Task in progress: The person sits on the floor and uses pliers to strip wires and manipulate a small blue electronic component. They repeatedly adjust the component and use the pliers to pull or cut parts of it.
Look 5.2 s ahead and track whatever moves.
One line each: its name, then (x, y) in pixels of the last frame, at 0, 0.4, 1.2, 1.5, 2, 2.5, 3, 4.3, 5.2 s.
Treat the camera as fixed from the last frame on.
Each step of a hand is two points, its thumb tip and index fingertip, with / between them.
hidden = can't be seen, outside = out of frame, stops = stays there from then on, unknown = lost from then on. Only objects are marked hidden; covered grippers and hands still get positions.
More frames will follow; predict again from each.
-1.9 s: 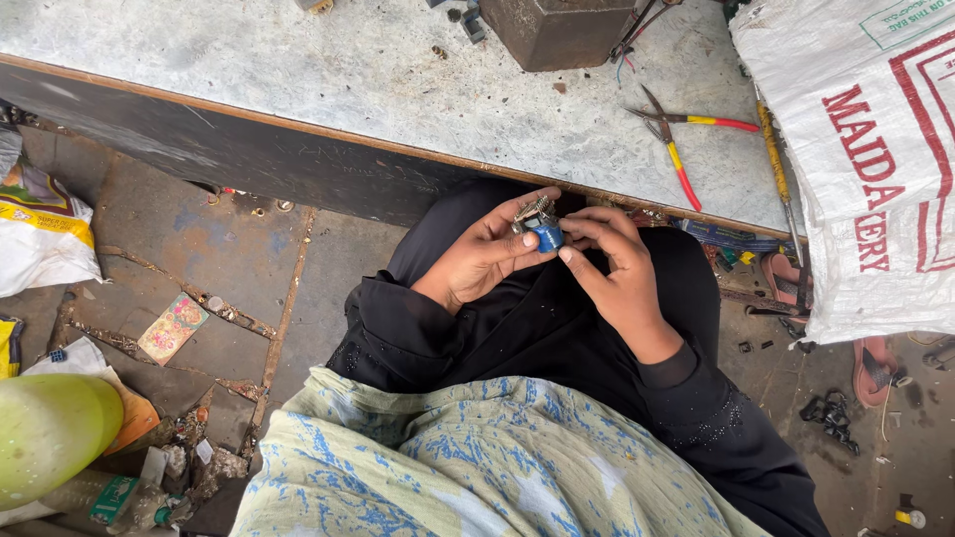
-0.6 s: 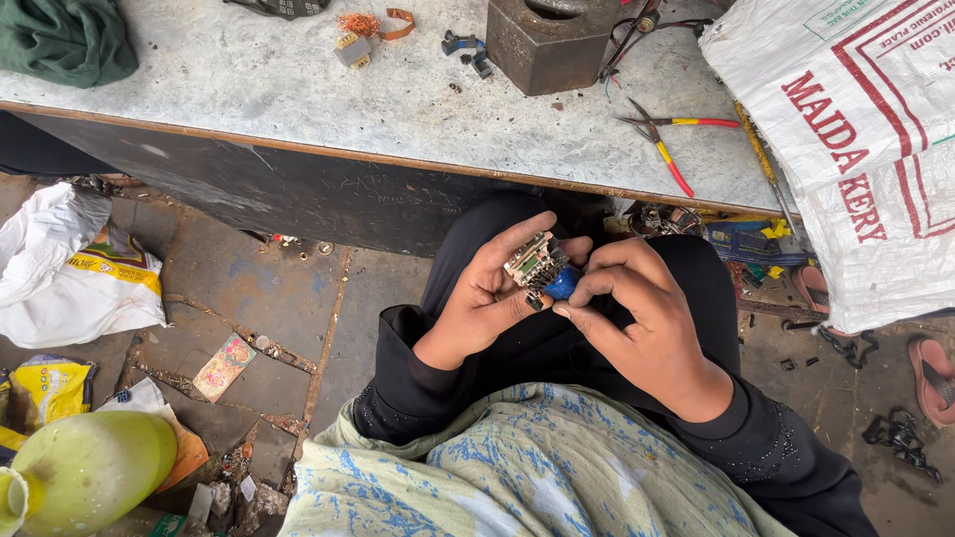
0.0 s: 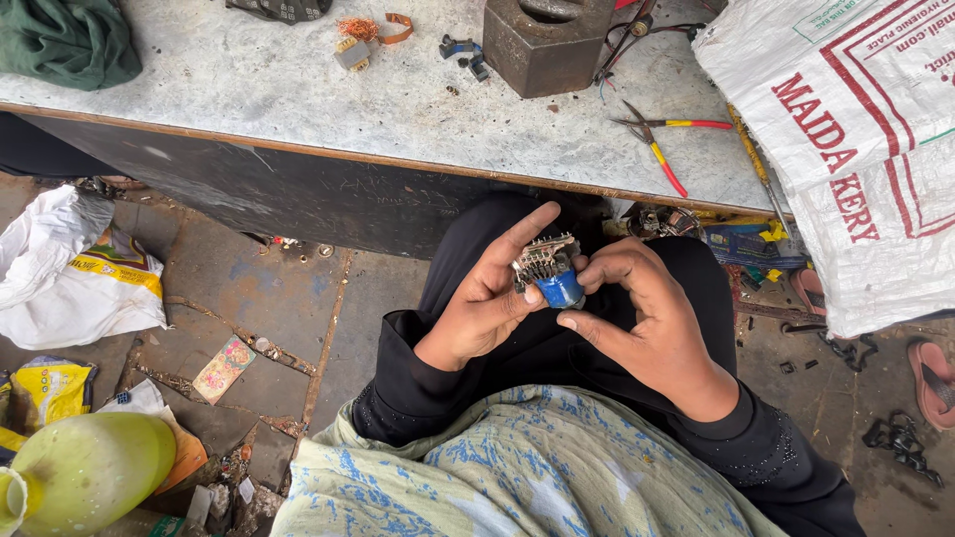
small blue-taped transformer: (552, 274) (560, 267) (559, 257) (554, 254) (558, 261) (556, 259) (548, 254) (561, 271) (561, 277)
left hand: (539, 294)/(553, 210) (549, 296)/(560, 223) (553, 285)/(552, 223) (553, 286)/(530, 205) (566, 297)/(554, 231) (564, 290)/(551, 229) (553, 282)/(535, 223) (562, 296)/(555, 230) (547, 293)/(576, 277)
right hand: (565, 321)/(584, 283) (566, 314)/(589, 290) (567, 306)/(581, 289) (582, 292)/(582, 263) (585, 293)/(586, 260) (586, 283)/(585, 256) (588, 275)/(584, 257) (586, 288)/(599, 267) (596, 293)/(574, 247)

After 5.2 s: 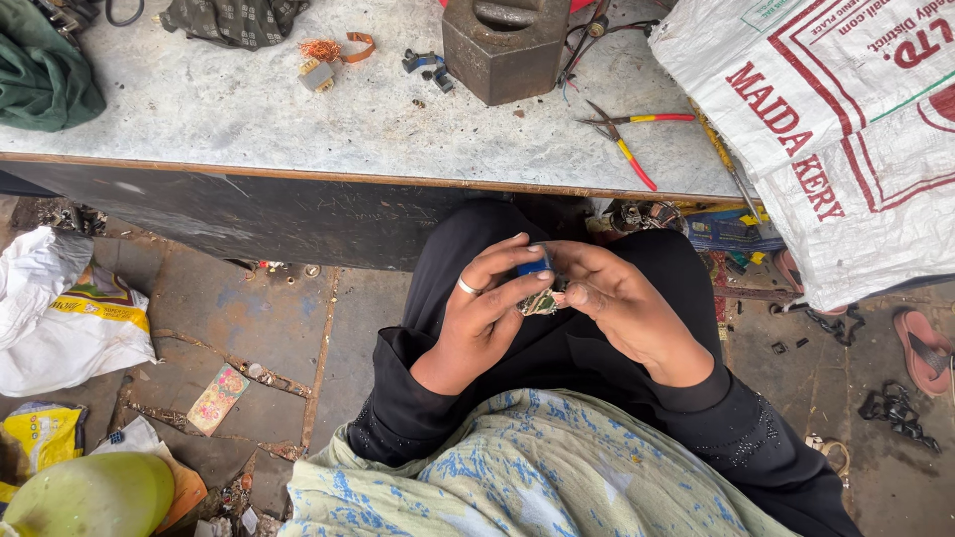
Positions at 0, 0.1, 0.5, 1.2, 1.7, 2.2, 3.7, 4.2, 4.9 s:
left hand: (523, 298)/(548, 280) (533, 297)/(561, 283) (521, 279)/(527, 221) (525, 278)/(524, 245) (543, 296)/(520, 260) (556, 322)/(531, 287) (556, 322)/(527, 291) stops
right hand: (572, 294)/(548, 250) (579, 296)/(548, 249) (562, 318)/(560, 238) (592, 259)/(585, 263) (550, 289)/(538, 252) (568, 298)/(564, 280) (559, 303)/(554, 286) (559, 302)/(552, 283) (553, 281)/(546, 280)

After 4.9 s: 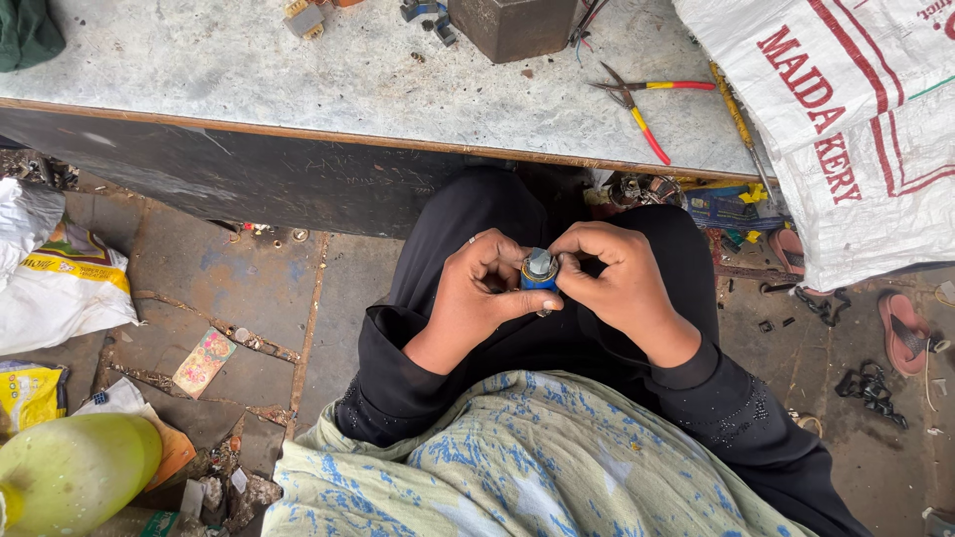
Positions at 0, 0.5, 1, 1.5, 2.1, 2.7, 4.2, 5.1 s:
small blue-taped transformer: (539, 273) (539, 262) (537, 265) (526, 242) (514, 233) (503, 232) (496, 231) (443, 223)
red and yellow handled pliers: (636, 98) (636, 98) (636, 98) (636, 98) (636, 98) (636, 98) (636, 98) (580, 212)
left hand: (554, 302)/(529, 270) (551, 296)/(528, 253) (545, 290)/(525, 259) (533, 263)/(520, 226) (525, 251)/(513, 227) (512, 248)/(502, 222) (485, 232)/(494, 209) (404, 207)/(445, 191)
right hand: (559, 260)/(551, 259) (558, 274)/(549, 251) (560, 257)/(560, 247) (553, 249)/(543, 222) (534, 235)/(535, 225) (522, 235)/(521, 230) (639, 137)/(647, 105) (574, 270)/(597, 206)

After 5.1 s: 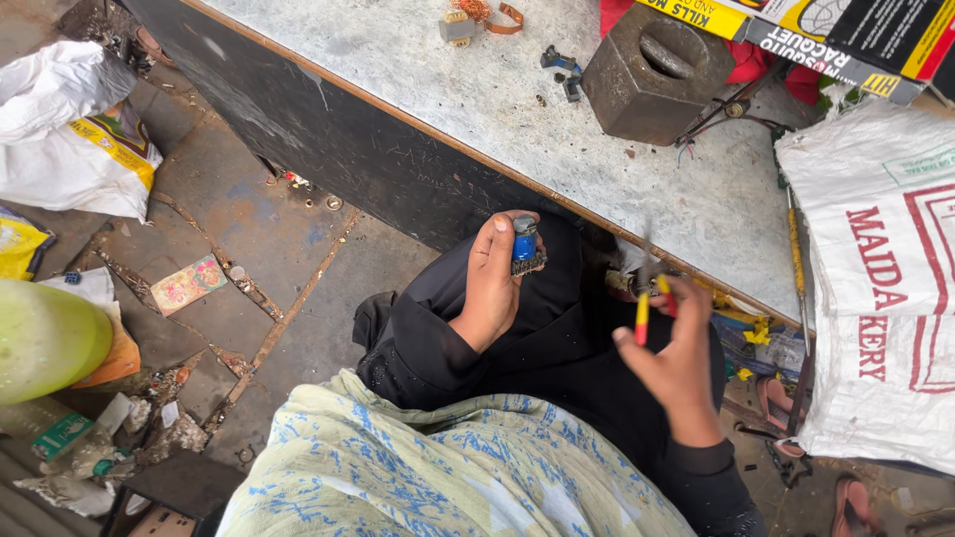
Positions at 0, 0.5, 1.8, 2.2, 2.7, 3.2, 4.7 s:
small blue-taped transformer: (525, 246) (536, 265) (527, 268) (530, 263) (533, 262) (531, 264) (591, 283)
red and yellow handled pliers: (649, 280) (564, 302) (563, 312) (564, 311) (569, 307) (567, 305) (727, 208)
left hand: (499, 220)/(535, 219) (512, 246)/(540, 237) (516, 250)/(536, 240) (508, 247)/(533, 236) (512, 243)/(539, 233) (512, 246)/(536, 236) (592, 308)/(599, 262)
right hand: (619, 329)/(662, 280) (549, 359)/(587, 292) (560, 360)/(579, 300) (555, 365)/(578, 298) (559, 356)/(578, 293) (559, 348)/(576, 291) (612, 293)/(619, 286)

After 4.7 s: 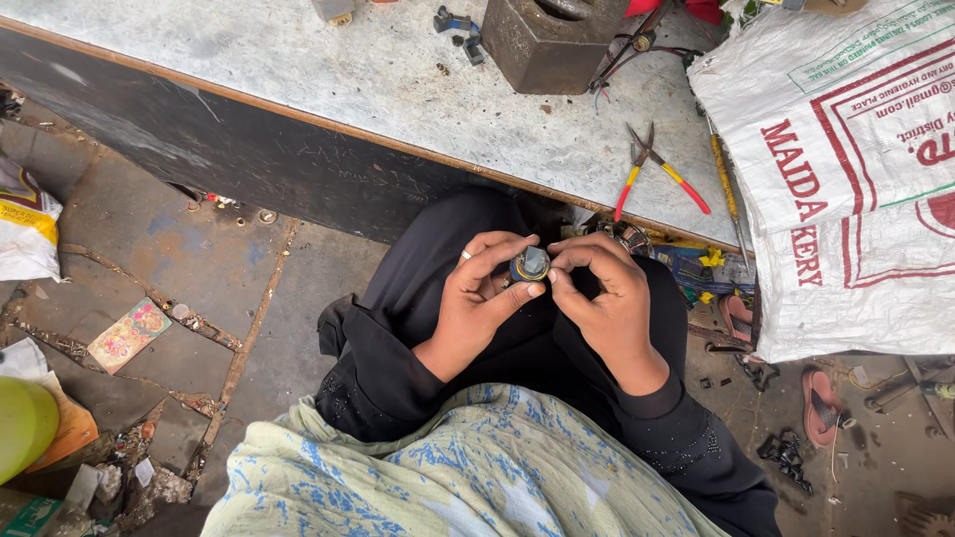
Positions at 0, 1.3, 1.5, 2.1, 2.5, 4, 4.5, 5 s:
small blue-taped transformer: (530, 267) (536, 285) (531, 281) (536, 284) (532, 281) (531, 283) (540, 279) (546, 298)
strip of blue tape: hidden (561, 279) (556, 280) (569, 274) (564, 281) (567, 293) (580, 281) (601, 275)
left hand: (536, 292)/(533, 245) (536, 286)/(551, 264) (542, 297)/(542, 258) (516, 264)/(552, 257) (533, 280)/(541, 263) (554, 301)/(536, 276) (525, 275)/(539, 251) (541, 291)/(564, 274)
right hand: (553, 273)/(558, 265) (575, 284)/(577, 278) (571, 286)/(571, 281) (605, 277)/(606, 274) (590, 286)/(591, 281) (558, 295)/(564, 289) (589, 283)/(591, 279) (629, 272)/(628, 273)

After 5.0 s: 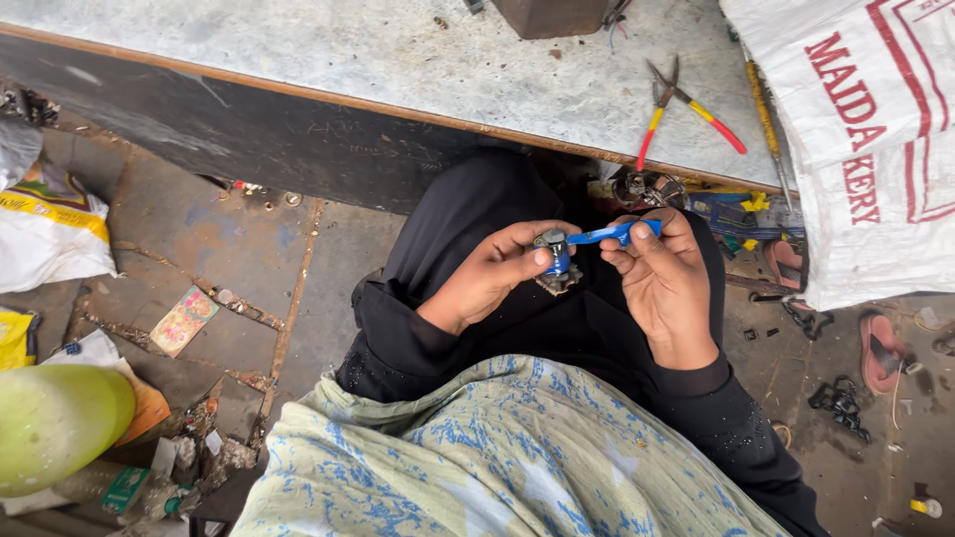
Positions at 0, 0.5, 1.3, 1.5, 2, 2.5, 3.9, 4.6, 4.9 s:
small blue-taped transformer: (555, 261) (541, 233) (506, 211) (493, 200) (507, 222) (538, 223) stops
strip of blue tape: (615, 231) (621, 232) (611, 193) (587, 189) hidden hidden hidden hidden hidden
left hand: (548, 254)/(574, 233) (525, 224)/(546, 215) (478, 204)/(507, 182) (469, 199)/(493, 183) (506, 216)/(499, 216) (519, 231)/(531, 208) (542, 250)/(540, 220) (537, 248)/(529, 222) (536, 249)/(529, 223)
right hand: (646, 226)/(645, 227) (649, 229)/(649, 221) (556, 234)/(536, 219) (547, 223)/(530, 208) (507, 252)/(508, 202) (556, 229)/(548, 209) (551, 251)/(555, 243) (559, 239)/(559, 219) (555, 247)/(559, 209)

